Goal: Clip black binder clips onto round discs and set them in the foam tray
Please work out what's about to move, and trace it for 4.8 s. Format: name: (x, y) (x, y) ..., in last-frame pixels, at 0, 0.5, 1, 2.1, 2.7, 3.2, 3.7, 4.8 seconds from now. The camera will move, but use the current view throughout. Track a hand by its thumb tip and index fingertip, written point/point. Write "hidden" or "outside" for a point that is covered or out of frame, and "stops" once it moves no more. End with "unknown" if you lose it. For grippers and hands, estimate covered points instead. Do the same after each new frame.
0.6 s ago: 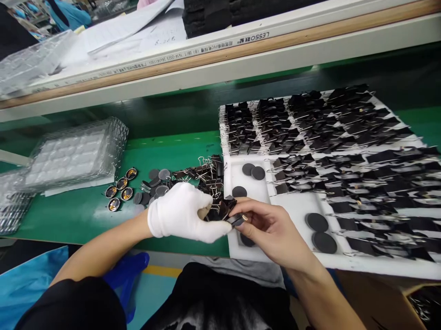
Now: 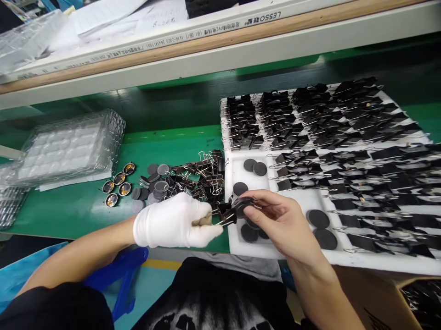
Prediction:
black round disc assembly: (243, 204) (255, 204) (245, 214) (233, 224) (259, 194) (283, 236) hidden hidden
black binder clip: (228, 214) (273, 195) (260, 204) (249, 228) (275, 193) (309, 251) hidden hidden
black binder clip: hidden hidden (169, 170) (219, 208) (243, 199) (263, 229) hidden hidden
black round disc: (318, 219) (318, 219) (318, 219) (318, 219) (318, 219) (318, 219) (319, 214) (251, 228)
left hand: (215, 226)/(194, 226) (176, 177)/(175, 170) (174, 172)/(170, 168) (217, 217)/(190, 213) (231, 207)/(215, 217) (270, 219)/(247, 235) (296, 205)/(284, 190) (137, 175)/(131, 165)
right hand: (241, 208)/(238, 199) (259, 204)/(257, 187) (243, 217)/(244, 198) (236, 228)/(233, 220) (256, 195)/(259, 186) (292, 241)/(316, 221) (312, 230)/(315, 214) (252, 234)/(248, 212)

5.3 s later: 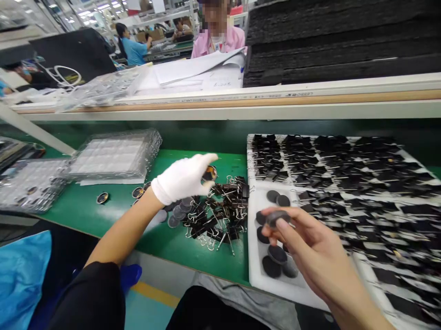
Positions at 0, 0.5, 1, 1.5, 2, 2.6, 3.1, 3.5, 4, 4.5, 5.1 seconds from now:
black round disc: (278, 219) (273, 215) (269, 211) (267, 217) (265, 224) (283, 222) (287, 215) (289, 213) (284, 214) (271, 222) (270, 216)
round metal-rimmed case with orange inside: (209, 174) (233, 188) (267, 208) (266, 213) (265, 222) (284, 220) (288, 213) (290, 212) (284, 211) (272, 220) (270, 215)
black binder clip: hidden hidden hidden hidden (257, 207) (261, 205) (269, 216) (299, 198) (296, 202) (289, 211) (286, 211)
black binder clip: hidden hidden hidden hidden hidden hidden (222, 182) (222, 182) (228, 169) (241, 184) (259, 204)
left hand: (207, 178)/(213, 155) (252, 217)/(273, 207) (203, 174)/(195, 170) (218, 166)/(205, 173) (252, 213)/(223, 209) (247, 211)/(224, 208) (254, 221)/(232, 222) (224, 166)/(214, 175) (226, 170)/(209, 177) unknown
right hand: (275, 220)/(267, 215) (255, 210)/(257, 207) (267, 206)/(264, 206) (265, 210)/(261, 205) (263, 223)/(263, 216) (278, 217)/(277, 211) (281, 215)/(282, 204) (292, 209)/(289, 198) (286, 214)/(280, 201) (275, 225)/(270, 205) (268, 226)/(273, 199)

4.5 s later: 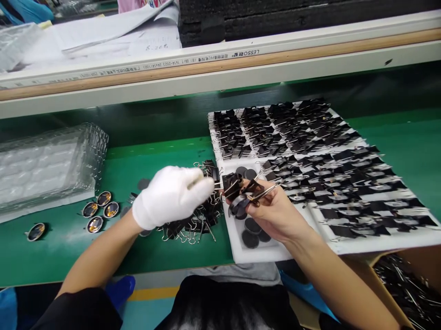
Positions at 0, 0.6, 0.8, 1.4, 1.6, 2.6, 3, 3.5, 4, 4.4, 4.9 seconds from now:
black round disc: (240, 206) (238, 199) (239, 200) (253, 182) (252, 181) (240, 189) (243, 204) (249, 206) (252, 210) (282, 235) hidden
round metal-rimmed case with orange inside: (240, 204) (238, 198) (239, 199) (253, 181) (252, 180) (240, 189) (243, 204) (249, 206) (252, 210) (282, 235) (304, 207)
black binder clip: (254, 191) (253, 190) (253, 190) (266, 171) (264, 170) (255, 191) (261, 201) (268, 205) (268, 212) (296, 241) (319, 205)
black binder clip: (206, 171) (228, 188) (229, 187) (238, 191) (237, 191) (225, 187) (229, 199) (234, 202) (236, 206) (261, 229) hidden
right hand: (243, 210)/(237, 188) (238, 212)/(239, 181) (241, 210)/(241, 182) (254, 180)/(258, 177) (251, 182)/(256, 177) (244, 210)/(251, 168) (247, 207)/(247, 194) (253, 210)/(254, 196) (257, 224)/(253, 201) (293, 257)/(305, 225) (331, 240)/(338, 239)

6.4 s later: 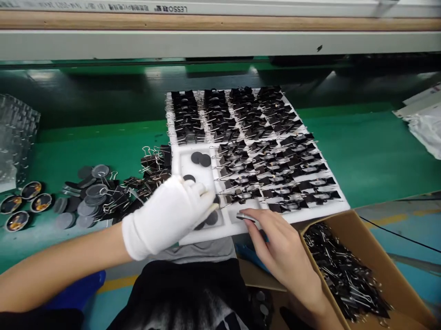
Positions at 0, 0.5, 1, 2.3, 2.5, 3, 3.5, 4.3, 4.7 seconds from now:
black round disc: (247, 217) (211, 220) (169, 222) hidden hidden hidden hidden hidden hidden
round metal-rimmed case with gray disc: hidden hidden hidden hidden hidden hidden hidden (113, 135) (132, 143)
white foam tray: (245, 154) (245, 154) (245, 154) (245, 154) (245, 154) (242, 148) (258, 142) (217, 134) (217, 134)
left hand: (211, 205)/(203, 205) (25, 184)/(39, 173) (62, 209)/(59, 200) (136, 222)/(137, 225) (188, 251)/(171, 248) (197, 228)/(200, 225) (206, 223)/(206, 215) (95, 110)/(139, 128) (131, 145)/(141, 124)

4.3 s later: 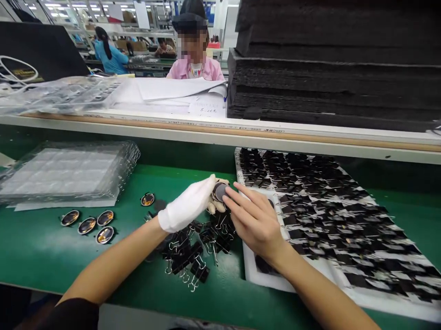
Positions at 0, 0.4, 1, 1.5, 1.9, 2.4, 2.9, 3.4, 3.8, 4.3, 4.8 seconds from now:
round metal-rimmed case with gray disc: (220, 192) (222, 196) (238, 200) (237, 202) (237, 201) (237, 208) (241, 216) (251, 185) (249, 187) (264, 183) (234, 203)
black binder clip: hidden hidden hidden hidden (179, 213) (234, 193) (231, 202) (233, 191) (236, 190) (263, 192) (265, 196)
black binder clip: hidden hidden hidden hidden hidden hidden hidden hidden hidden (198, 226) (213, 190)
left hand: (222, 177)/(232, 187) (225, 199)/(229, 181) (167, 212)/(176, 195) (176, 201)/(176, 191) (184, 219)/(180, 213) (226, 186)/(214, 201) (228, 211)/(208, 215) (224, 195)/(216, 212) (227, 195)/(219, 212) (196, 237)/(199, 222) (210, 183)/(204, 193)
right hand: (235, 210)/(221, 199) (232, 206)/(233, 182) (241, 197)/(234, 196) (240, 200)/(232, 198) (239, 201)/(232, 198) (238, 208)/(231, 203) (242, 225)/(235, 215) (252, 185)/(249, 184) (249, 186)/(245, 186) (266, 176)/(261, 181) (232, 202)/(227, 199)

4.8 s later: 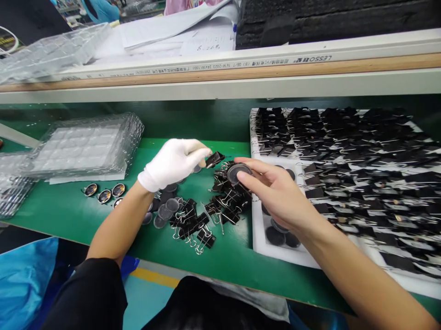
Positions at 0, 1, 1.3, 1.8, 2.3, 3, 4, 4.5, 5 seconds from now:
round metal-rimmed case with gray disc: (239, 173) (267, 179) (266, 184) (258, 188) (394, 251) (363, 247) hidden hidden hidden
black binder clip: (281, 163) (287, 176) (281, 183) (276, 192) (432, 258) hidden hidden hidden hidden
black binder clip: (215, 159) (247, 182) (252, 188) (243, 186) (358, 249) (331, 241) hidden hidden hidden
black round disc: hidden hidden hidden hidden (312, 223) (312, 223) (290, 199) (206, 176) hidden
left hand: (210, 151)/(205, 164) (230, 184)/(212, 196) (238, 193)/(214, 202) (243, 180)/(237, 197) (253, 219)/(258, 196) (247, 231)/(256, 208) unknown
right hand: (235, 171)/(230, 169) (265, 185)/(262, 179) (262, 196)/(258, 187) (271, 208)/(261, 173) (403, 262)/(393, 235) (368, 256)/(373, 237) (286, 210)/(276, 197) (222, 193)/(215, 165) (283, 219)/(272, 210)

